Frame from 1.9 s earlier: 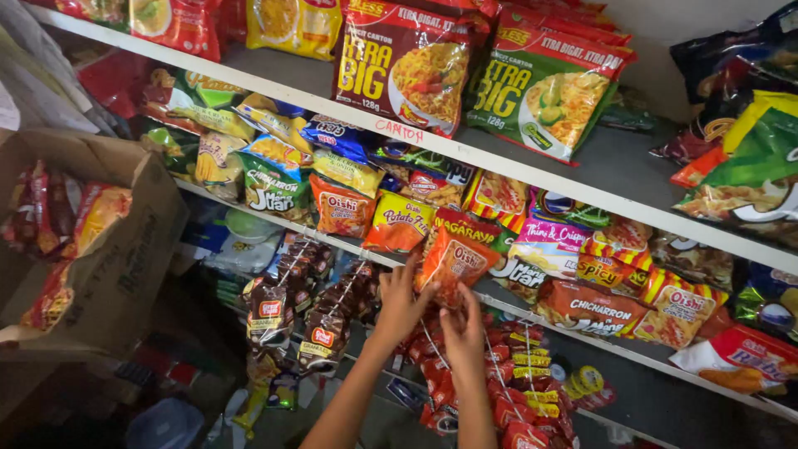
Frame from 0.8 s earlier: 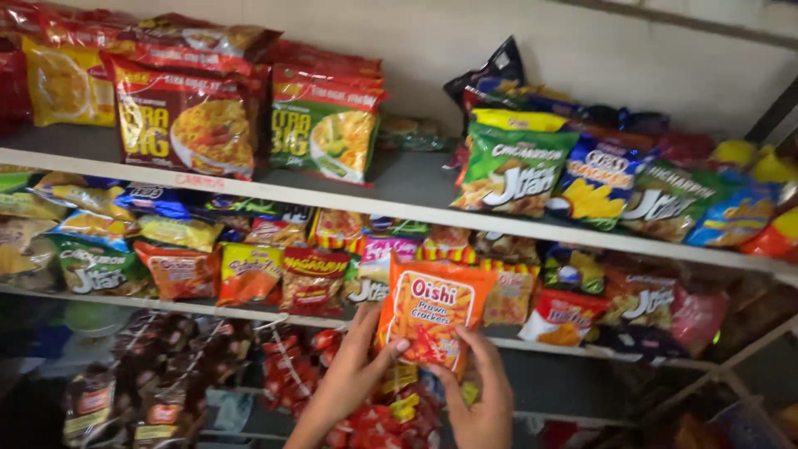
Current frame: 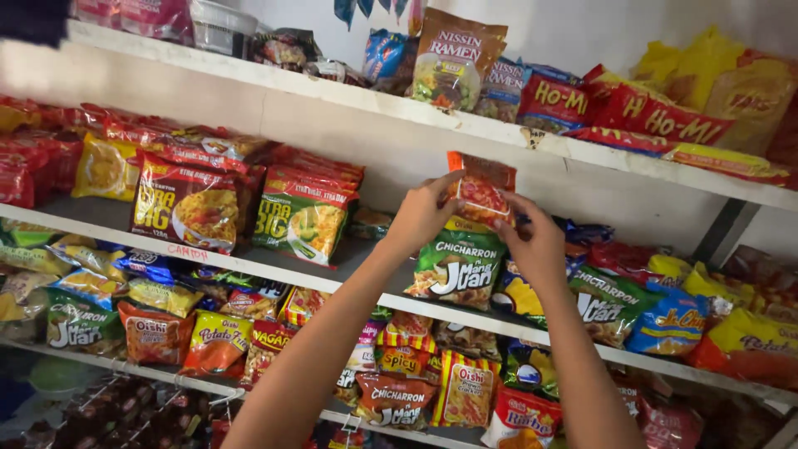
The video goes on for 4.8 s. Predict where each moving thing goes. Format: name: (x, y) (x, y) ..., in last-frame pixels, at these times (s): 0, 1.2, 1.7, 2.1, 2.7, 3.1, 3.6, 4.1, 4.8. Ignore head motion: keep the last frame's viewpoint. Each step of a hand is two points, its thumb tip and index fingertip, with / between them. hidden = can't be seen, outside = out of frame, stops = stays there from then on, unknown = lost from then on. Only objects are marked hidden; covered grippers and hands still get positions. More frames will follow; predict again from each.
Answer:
brown Mang Juan chicharron bag: (394, 402) (394, 402) (404, 378) (401, 378) (399, 375) (401, 368) (402, 369) (387, 348) (387, 348)
blue Oishi fish crackers bag: (367, 290) (367, 290) (367, 290) (367, 290) (367, 290) (367, 290) (367, 290) (367, 290) (373, 316)
left hand: (463, 203)/(462, 170) (441, 294)/(445, 257) (380, 382)/(377, 361) (371, 389)/(365, 351) (371, 387)/(368, 357) (377, 387)/(368, 356) (370, 385)/(365, 357) (343, 327)/(332, 294) (334, 330)/(335, 310)
right hand: (496, 226)/(505, 195) (481, 279)/(496, 252) (413, 376)/(441, 347) (393, 384)/(426, 365) (396, 380)/(426, 360) (396, 377)/(417, 360) (407, 383)/(432, 372) (386, 361)/(395, 344) (383, 339)/(402, 326)

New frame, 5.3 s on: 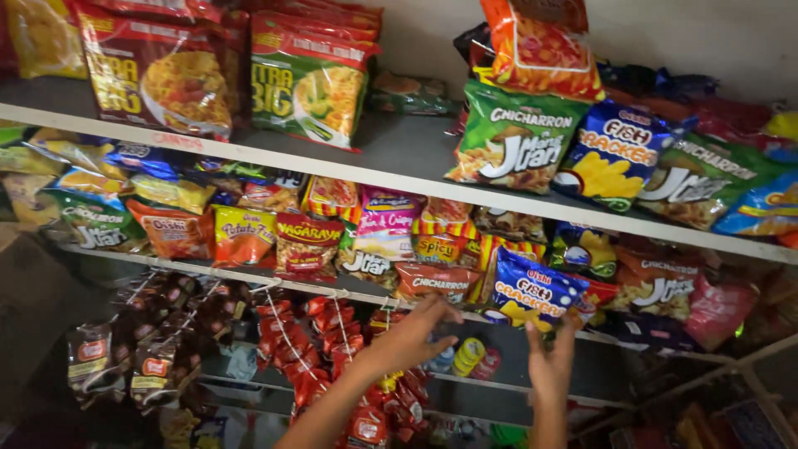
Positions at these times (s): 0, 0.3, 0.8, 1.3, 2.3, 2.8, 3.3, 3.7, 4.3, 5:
blue Oishi fish crackers bag: (534, 292) (511, 278) (512, 280) (513, 302) stops
pink Magic chips bag: (388, 224) (388, 224) (388, 224) (388, 224) (367, 240) (374, 258) (418, 295) (547, 302) (727, 93) (654, 182)
left hand: (455, 343)/(458, 320) (466, 310)/(474, 278) (465, 310)/(478, 299) (457, 314)/(473, 303) (352, 267)/(348, 253) (349, 278)/(337, 266) (390, 318)/(384, 296) (477, 362)/(471, 302) (638, 251)/(676, 203) (657, 244)/(724, 200)
right hand: (529, 323)/(554, 305) (517, 303)/(545, 290) (509, 306)/(539, 292) (500, 311)/(541, 307) (421, 293)/(422, 280) (420, 297)/(418, 288) (414, 325)/(429, 301) (559, 343)/(590, 316) outside (661, 241)/(708, 214)

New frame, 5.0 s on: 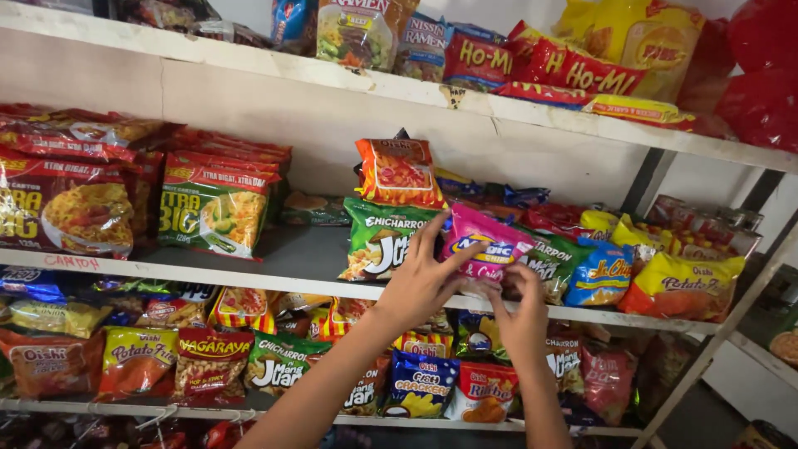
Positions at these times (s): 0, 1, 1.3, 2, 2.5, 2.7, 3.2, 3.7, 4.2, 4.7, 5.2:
brown Mang Juan chicharron bag: (367, 384) (367, 384) (367, 384) (367, 384) (367, 384) (367, 384) (364, 367) (349, 355) (342, 345) (338, 337) (338, 337)
striped Oishi prawn crackers bag: (345, 317) (345, 317) (345, 317) (345, 317) (345, 317) (345, 317) (345, 317) (345, 317) (345, 317) (362, 297) (359, 300)
left hand: (467, 282)/(483, 242) (462, 294)/(455, 241) (430, 287)/(435, 252) (384, 267)/(380, 229) (389, 275)/(383, 230) (387, 295)/(384, 255) (360, 387)/(365, 339) (335, 412)/(349, 376) (333, 395)/(343, 361) (338, 320)/(339, 299) (347, 320)/(346, 307)
right hand: (490, 287)/(512, 264) (470, 295)/(482, 254) (463, 292)/(477, 259) (435, 292)/(434, 265) (443, 296)/(440, 271) (435, 307)/(432, 281) (381, 367)/(377, 340) (340, 396)/(340, 356) (346, 387)/(340, 358) (359, 369)/(356, 345) (360, 372)/(372, 344)

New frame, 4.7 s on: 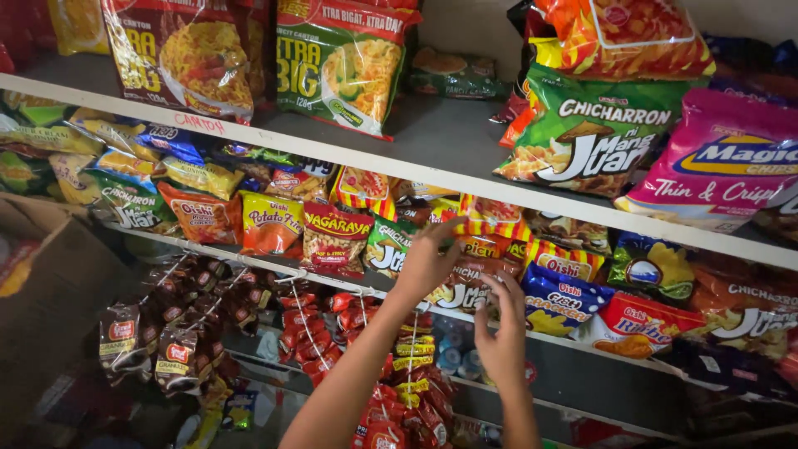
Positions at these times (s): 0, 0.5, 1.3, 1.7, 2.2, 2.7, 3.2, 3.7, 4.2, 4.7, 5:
striped Oishi prawn crackers bag: (493, 217) (488, 220) (458, 308) (494, 345) (476, 358) (468, 352) (457, 330) (502, 318) (737, 284) outside outside
left hand: (460, 244)/(464, 218) (471, 245)/(472, 230) (455, 340)/(431, 284) (488, 375)/(475, 313) (464, 381)/(459, 318) (459, 389)/(457, 310) (451, 355)/(432, 296) (458, 366)/(445, 294) (618, 349)/(664, 300) outside outside
right hand: (482, 306)/(482, 280) (481, 305)/(499, 276) (478, 349)/(483, 326) (515, 352)/(513, 333) (597, 320)/(577, 317) (528, 317)/(530, 333) (512, 329)/(504, 306) (498, 358)/(511, 337) (746, 355)/outside outside outside

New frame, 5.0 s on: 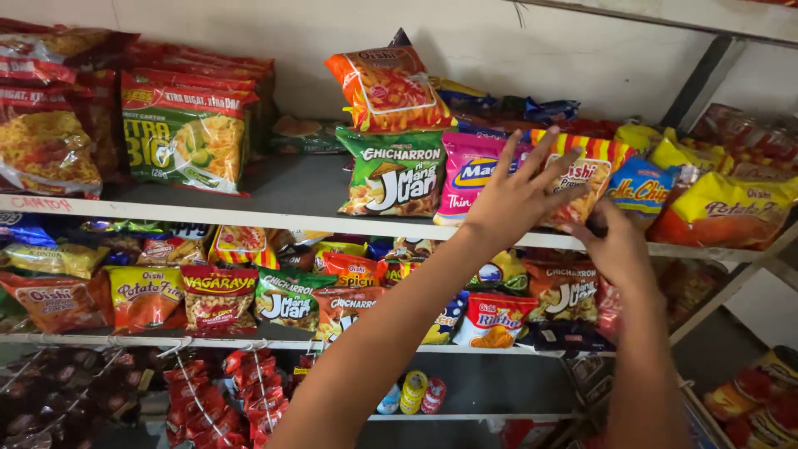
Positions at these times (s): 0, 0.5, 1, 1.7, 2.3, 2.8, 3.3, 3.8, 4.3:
striped Oishi prawn crackers bag: (243, 246) (243, 246) (243, 246) (243, 246) (243, 246) (251, 268) (257, 280) (268, 282) (254, 290)
left hand: (547, 203)/(591, 182) (552, 213)/(581, 168) (494, 250)/(519, 206) (222, 340)/(213, 296) (179, 353)/(181, 303) (189, 297)/(190, 263) (226, 306)/(227, 280) (237, 305)/(239, 287) (223, 297)/(208, 287)
right hand: (570, 222)/(593, 191) (559, 222)/(625, 166) (531, 247)/(577, 207) (256, 329)/(251, 294) (252, 249)/(249, 241) (260, 296)/(274, 297) (240, 299)/(245, 256) (265, 304)/(268, 265) (260, 287)/(279, 254)

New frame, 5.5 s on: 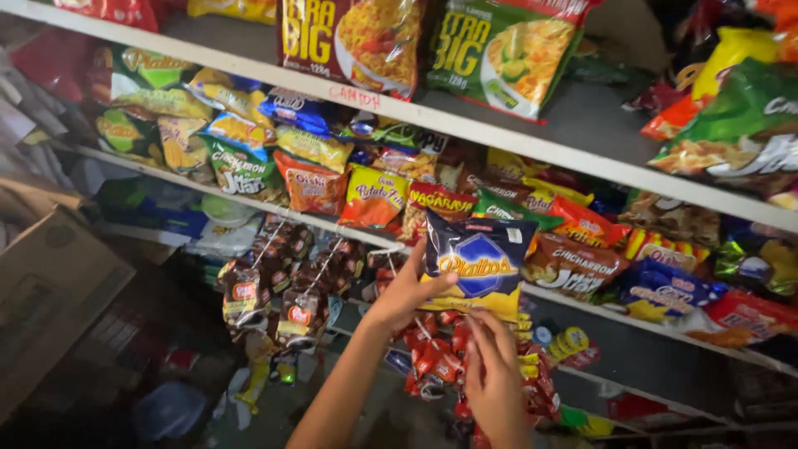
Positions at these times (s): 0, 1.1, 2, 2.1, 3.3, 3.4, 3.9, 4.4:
navy and yellow Piattos bag: (475, 266) (434, 226) (444, 227) (441, 227) (411, 222) stops
blue and green fish crackers bag: (380, 132) (380, 132) (380, 132) (380, 132) (448, 253) (454, 252) (454, 250) (449, 260)
left hand: (453, 274)/(440, 237) (407, 238)/(388, 204) (416, 247)/(398, 209) (408, 241)/(385, 219) (424, 276)/(408, 251) (420, 268)/(410, 249) (412, 262)/(412, 253) (442, 275)/(425, 230)
right hand: (473, 347)/(469, 314) (432, 247)/(468, 224) (443, 248)/(500, 212) (442, 251)/(504, 214) (456, 278)/(476, 264) (459, 277)/(482, 264) (465, 275)/(488, 260) (477, 285)/(508, 264)

